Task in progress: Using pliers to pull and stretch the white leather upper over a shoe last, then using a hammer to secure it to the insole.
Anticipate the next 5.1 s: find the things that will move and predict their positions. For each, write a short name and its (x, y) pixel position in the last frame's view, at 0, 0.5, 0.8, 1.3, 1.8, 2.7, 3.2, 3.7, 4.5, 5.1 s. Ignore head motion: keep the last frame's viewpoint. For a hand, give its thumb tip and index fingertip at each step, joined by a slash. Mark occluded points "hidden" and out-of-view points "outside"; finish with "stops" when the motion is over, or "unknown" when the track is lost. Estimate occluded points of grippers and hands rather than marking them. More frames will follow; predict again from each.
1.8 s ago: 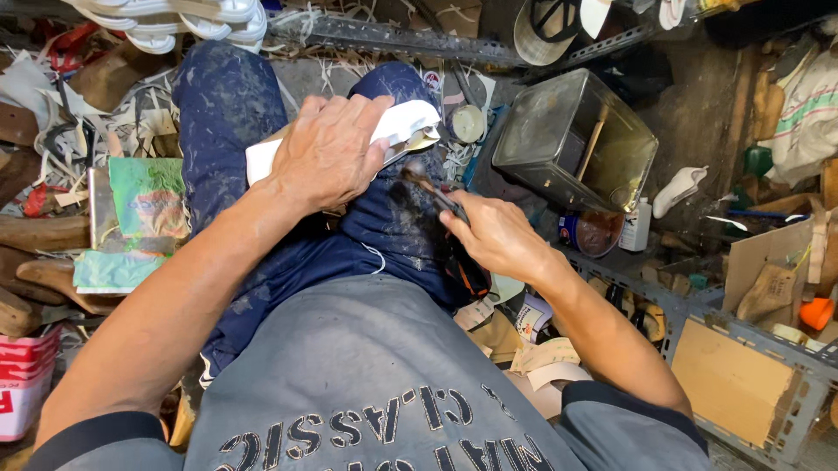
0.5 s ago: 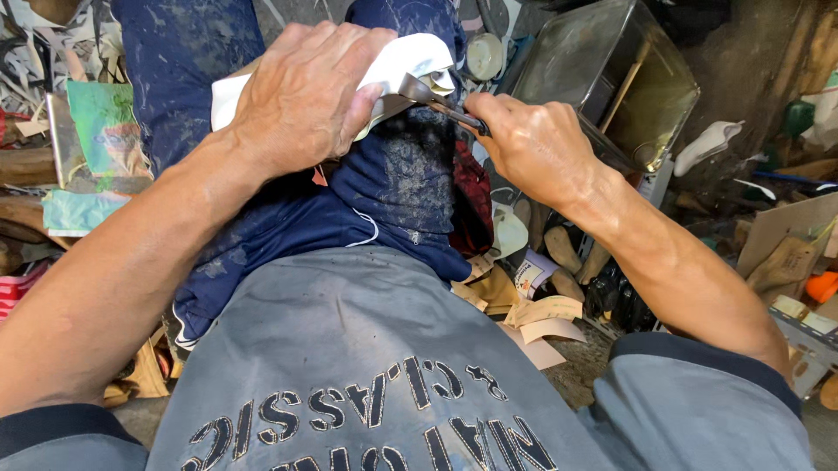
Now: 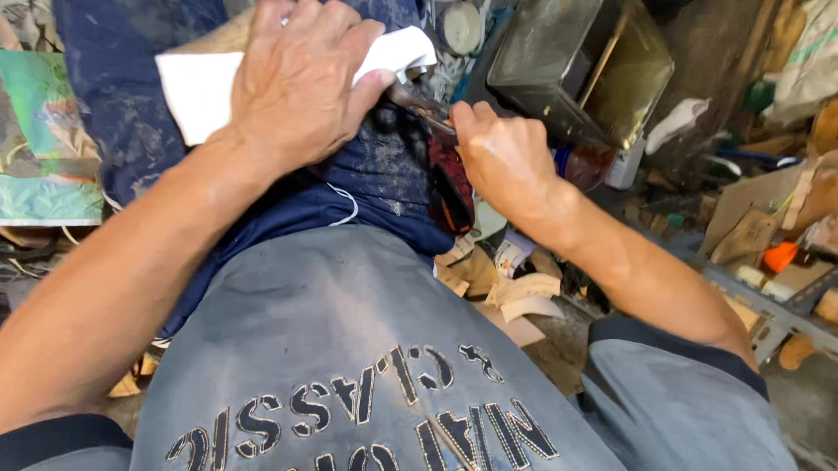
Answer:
white leather shoe upper on a wooden last: (296, 73) (290, 50) (299, 54) (304, 50) (309, 62) (295, 69) (291, 62) (283, 52) (312, 54) (311, 57)
metal lasting pliers: (432, 114) (427, 146) (434, 116) (436, 67) (425, 100) (419, 130) (386, 236) (385, 196) stops
cobbler's hammer with wooden handle: hidden hidden hidden hidden hidden hidden hidden hidden (467, 44) (460, 97)
left hand: (388, 85)/(372, 40) (373, 53)/(361, 5) (371, 57)/(371, 4) (368, 61)/(376, 2) (367, 73)/(379, 28) (394, 97)/(387, 46) (393, 69)/(364, 42) (385, 22)/outside (364, 73)/outside (364, 68)/outside
right hand: (475, 130)/(473, 137) (474, 167)/(453, 138) (446, 146)/(449, 128) (453, 102)/(466, 103) (445, 120)/(445, 104) (427, 154)/(444, 156) (408, 246)/(382, 179) outside (445, 47)/(450, 34) (435, 110)/(446, 80)

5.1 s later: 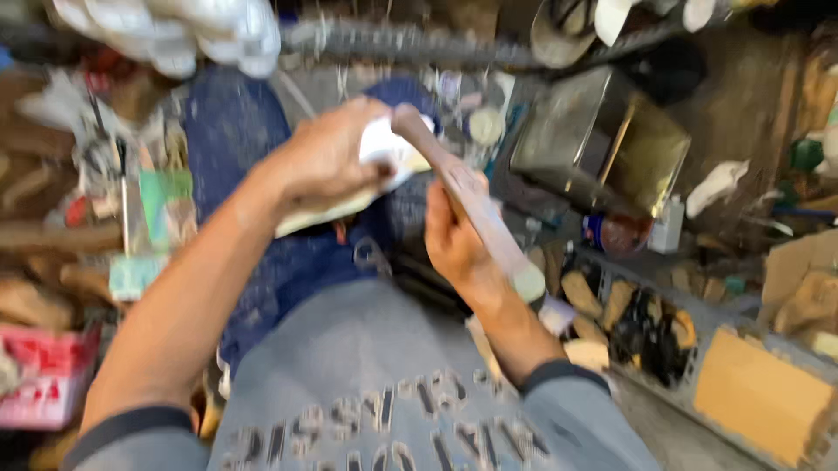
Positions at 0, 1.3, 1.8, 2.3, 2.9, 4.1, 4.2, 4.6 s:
white leather shoe upper on a wooden last: (351, 175) (322, 178) (348, 203) (339, 157) (302, 154) (340, 177) (340, 177) (344, 168)
metal lasting pliers: (399, 272) (399, 272) (399, 272) (399, 272) (399, 272) (457, 223) (454, 182) (400, 125)
cobbler's hammer with wooden handle: (461, 196) (459, 182) (534, 179) (528, 137) hidden hidden hidden hidden
left hand: (389, 179)/(395, 130) (399, 177)/(371, 156) (359, 236)/(329, 171) (353, 217)/(330, 177) (259, 147)/(304, 113) (313, 235)/(383, 245) (331, 247)/(331, 221) (349, 151)/(343, 115)
right hand: (441, 207)/(449, 184) (434, 190)/(422, 164) (516, 196)/(509, 196) (515, 153)/(502, 106) outside (451, 239)/(433, 225) (416, 212)/(419, 195) (375, 145)/(396, 131)

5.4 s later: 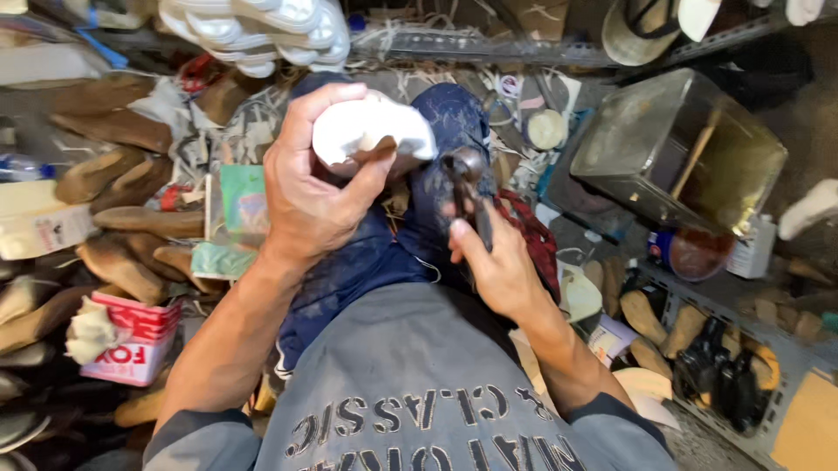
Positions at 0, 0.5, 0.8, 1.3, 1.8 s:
white leather shoe upper on a wooden last: (372, 136) (378, 142) (386, 160) (377, 155) (371, 149)
metal lasting pliers: (471, 196) (415, 241) (436, 259) (416, 240) (405, 230)
left hand: (387, 155)/(355, 97) (389, 184)/(364, 130) (389, 208)/(378, 172) (385, 198)/(366, 161) (380, 193)/(358, 152)
right hand: (460, 229)/(451, 222) (414, 269)/(370, 262) (436, 298)/(423, 328) (416, 274)/(397, 278) (405, 259)/(398, 247)

